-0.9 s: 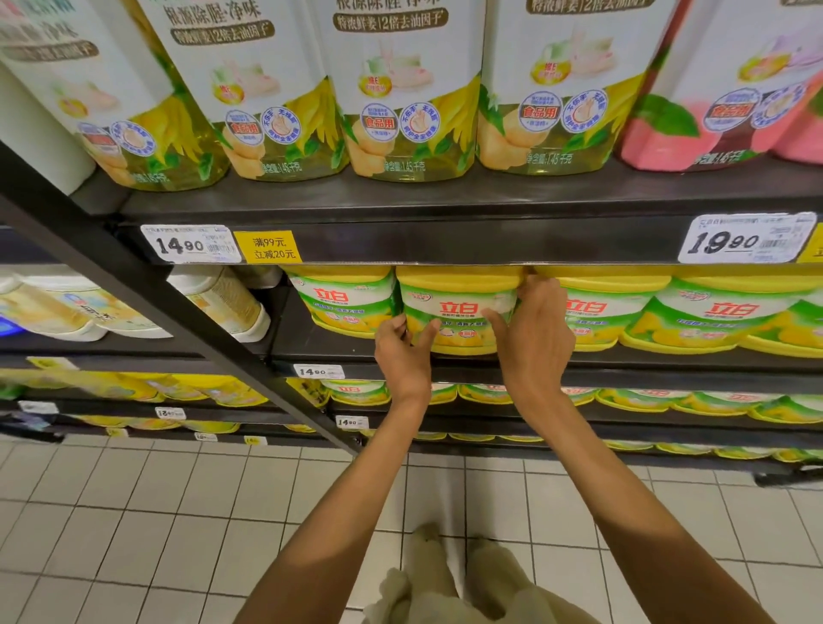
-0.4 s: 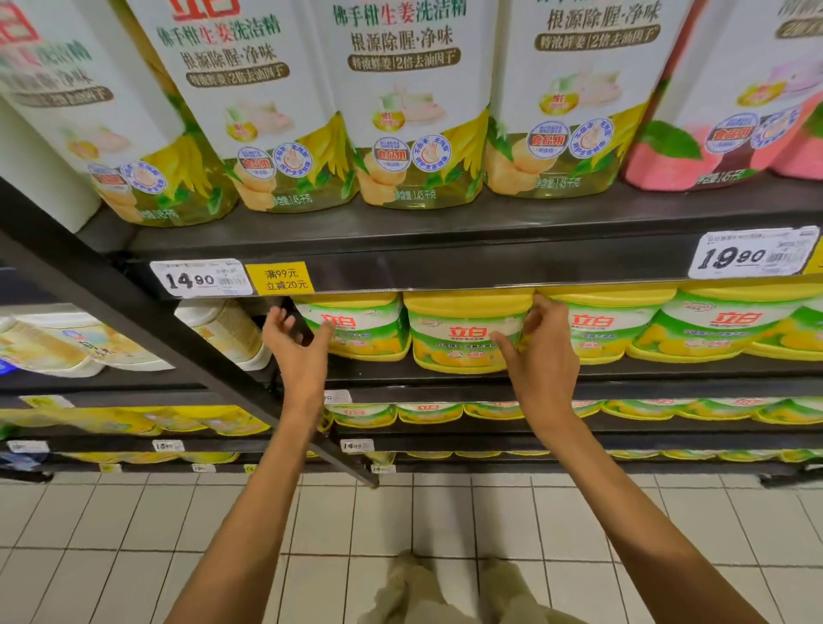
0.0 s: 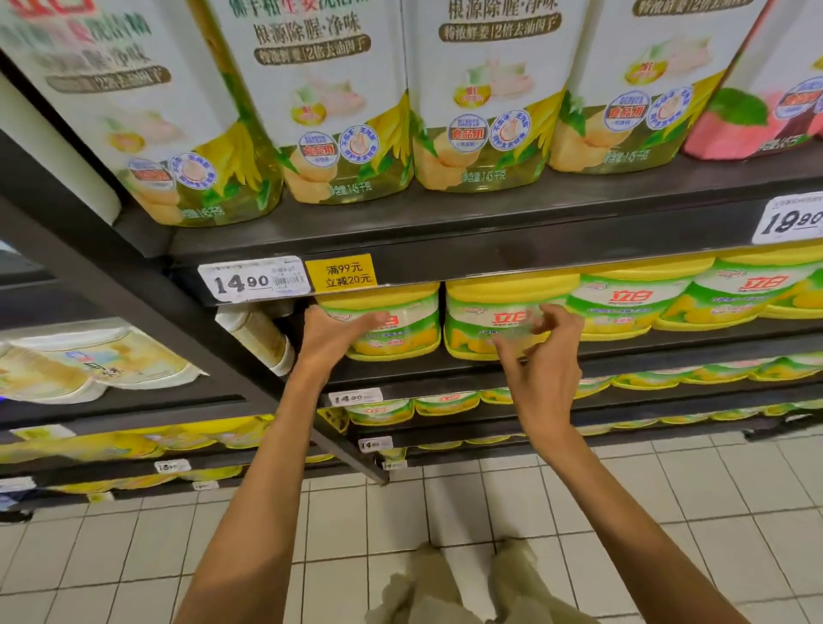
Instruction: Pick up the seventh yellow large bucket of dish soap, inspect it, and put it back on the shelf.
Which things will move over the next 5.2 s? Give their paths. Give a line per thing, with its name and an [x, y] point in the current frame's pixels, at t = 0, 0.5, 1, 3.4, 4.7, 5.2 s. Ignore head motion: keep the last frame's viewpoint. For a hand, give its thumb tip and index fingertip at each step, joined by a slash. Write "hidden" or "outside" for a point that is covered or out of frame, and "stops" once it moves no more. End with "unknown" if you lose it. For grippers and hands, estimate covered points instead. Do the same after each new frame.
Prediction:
large yellow dish soap jug: [382, 320] [391, 393] [416, 457] [429, 474] [430, 450] [432, 473]
left hand: [388, 317]/[365, 295] [390, 391]/[366, 362] [364, 420]/[399, 417] [419, 436]/[431, 459] [418, 532]/[367, 425] [415, 488]/[401, 442]
right hand: [492, 339]/[537, 309] [405, 376]/[415, 335] [408, 384]/[411, 390] [461, 351]/[439, 358] [480, 516]/[448, 382] [446, 394]/[439, 356]

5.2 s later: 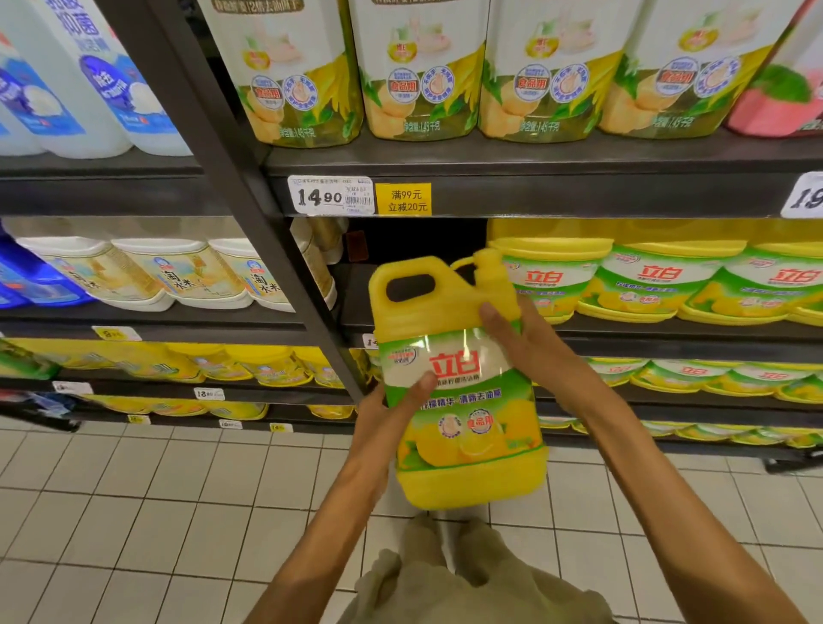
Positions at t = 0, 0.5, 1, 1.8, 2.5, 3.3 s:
large yellow dish soap jug: [457, 383] [457, 384] [428, 332] [414, 273] [417, 269] [421, 269]
left hand: [443, 384]/[431, 362] [402, 336]/[427, 352] [398, 291]/[400, 315] [384, 288]/[378, 260] [397, 270]/[380, 246] [408, 279]/[385, 242]
right hand: [480, 310]/[475, 291] [472, 310]/[458, 326] [437, 279]/[431, 280] [431, 269]/[448, 239] [474, 288]/[494, 266] [548, 276]/[586, 266]

